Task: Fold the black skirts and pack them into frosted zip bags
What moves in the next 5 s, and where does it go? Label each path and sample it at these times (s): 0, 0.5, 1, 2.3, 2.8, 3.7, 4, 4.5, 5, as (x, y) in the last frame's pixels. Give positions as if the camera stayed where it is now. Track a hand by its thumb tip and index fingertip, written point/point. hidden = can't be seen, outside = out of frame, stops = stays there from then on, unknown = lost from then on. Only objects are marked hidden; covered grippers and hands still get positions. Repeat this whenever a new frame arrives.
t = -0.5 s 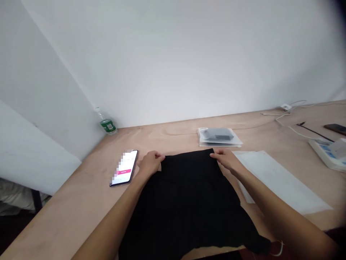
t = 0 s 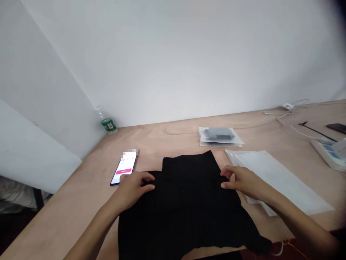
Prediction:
black skirt: (188, 195) (183, 214) stops
frosted zip bag with white label: (219, 134) (219, 134) (219, 134) (219, 134) (219, 134) (219, 134) (219, 136) (206, 215) (208, 221)
left hand: (153, 182)/(155, 180) (129, 231)/(135, 215) (162, 254)/(166, 249) (184, 170)/(184, 162) (175, 170)/(172, 159) (224, 238)/(220, 200) (224, 236)/(220, 200) (183, 166)/(184, 166) (184, 172)/(179, 182)
right hand: (222, 182)/(222, 177) (244, 207)/(236, 215) (239, 210)/(235, 199) (181, 167)/(179, 160) (197, 165)/(207, 154) (218, 139)/(217, 140) (221, 136)/(218, 136) (210, 182)/(208, 185) (190, 173)/(197, 181)

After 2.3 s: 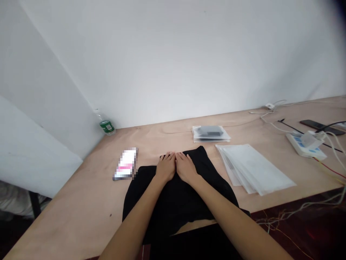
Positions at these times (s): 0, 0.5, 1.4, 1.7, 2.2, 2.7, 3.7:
black skirt: hidden hidden hidden hidden (192, 193) (194, 195) (193, 169)
frosted zip bag with white label: (210, 131) (210, 131) (210, 131) (208, 132) (196, 192) (197, 194) (190, 167)
left hand: (179, 163)/(179, 155) (171, 162)/(168, 154) (211, 209)/(208, 183) (210, 207)/(208, 182) (177, 156)/(178, 157) (178, 161)/(174, 169) (163, 173)/(163, 168)
right hand: (176, 159)/(174, 154) (190, 158)/(198, 148) (208, 135)/(207, 136) (210, 132)/(208, 132) (200, 168)/(198, 171) (183, 161)/(189, 167) (198, 162)/(194, 157)

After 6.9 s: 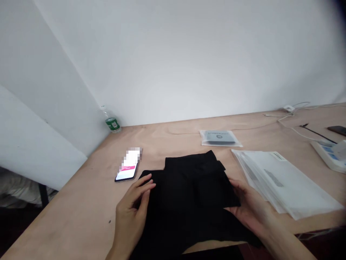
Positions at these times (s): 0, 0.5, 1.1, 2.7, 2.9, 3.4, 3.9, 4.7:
black skirt: (189, 191) (188, 195) (191, 195) (188, 199) stops
left hand: (153, 193)/(159, 187) (149, 203)/(146, 195) (172, 178)/(177, 177) unknown
right hand: (227, 181)/(222, 176) (231, 191)/(222, 166) (221, 167)/(215, 166) (257, 197)/(257, 210) (226, 199)/(217, 186) (194, 177)/(194, 160) (195, 159)/(205, 149) (218, 140)/(217, 140)

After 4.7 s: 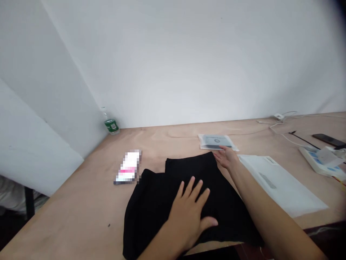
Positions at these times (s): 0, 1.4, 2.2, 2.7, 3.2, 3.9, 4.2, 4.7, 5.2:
black skirt: hidden (193, 210) (205, 182) (186, 184) (172, 179) (204, 191) (194, 193) (192, 199) (195, 195)
frosted zip bag with ROCKBROS logo: (217, 142) (194, 210) (205, 174) (203, 181) (276, 180) (283, 183) stops
left hand: (218, 220)/(210, 189) (174, 169)/(172, 179) (173, 178)/(173, 172) (191, 180)/(190, 173) (164, 183)/(181, 176) (205, 205)/(204, 175) (167, 187)/(160, 171) (158, 211)/(159, 197) (164, 187)/(177, 180)
right hand: (217, 144)/(216, 144) (201, 175)/(203, 183) (214, 174)/(210, 165) (225, 161)/(217, 160) (282, 157)/(289, 159) (209, 190)/(207, 173) (222, 183)/(221, 165) (230, 188)/(224, 167) (229, 177)/(219, 171)

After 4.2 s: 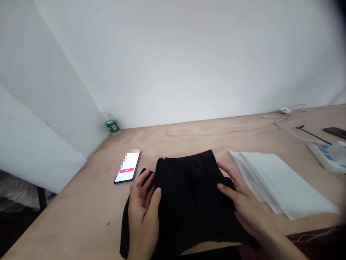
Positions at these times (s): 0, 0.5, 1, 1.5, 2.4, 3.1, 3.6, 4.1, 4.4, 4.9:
left hand: (160, 188)/(153, 172) (152, 211)/(153, 197) (160, 186)/(173, 180) (166, 160)/(164, 156) (151, 199)/(153, 201) (169, 204)/(165, 180) (182, 168)/(180, 160) (175, 166)/(172, 158) unknown
right hand: (218, 182)/(218, 164) (228, 187)/(222, 166) (228, 176)/(218, 170) (215, 157)/(214, 151) (236, 190)/(233, 184) (210, 203)/(208, 179) (188, 164)/(192, 154) (196, 160)/(206, 151) stops

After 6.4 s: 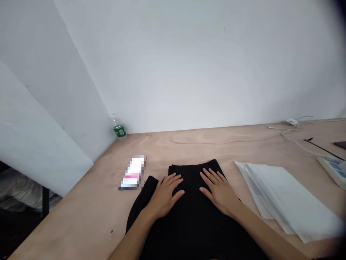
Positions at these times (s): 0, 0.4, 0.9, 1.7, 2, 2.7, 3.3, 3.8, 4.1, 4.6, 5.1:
right hand: (201, 189)/(200, 173) (202, 188)/(200, 173) (202, 188)/(200, 173) (217, 164)/(214, 160) (219, 166)/(216, 163) (225, 178)/(220, 169) (223, 179)/(217, 172) (266, 255)/(265, 257) (253, 213)/(255, 220) (235, 189)/(234, 182) (231, 193)/(232, 185)

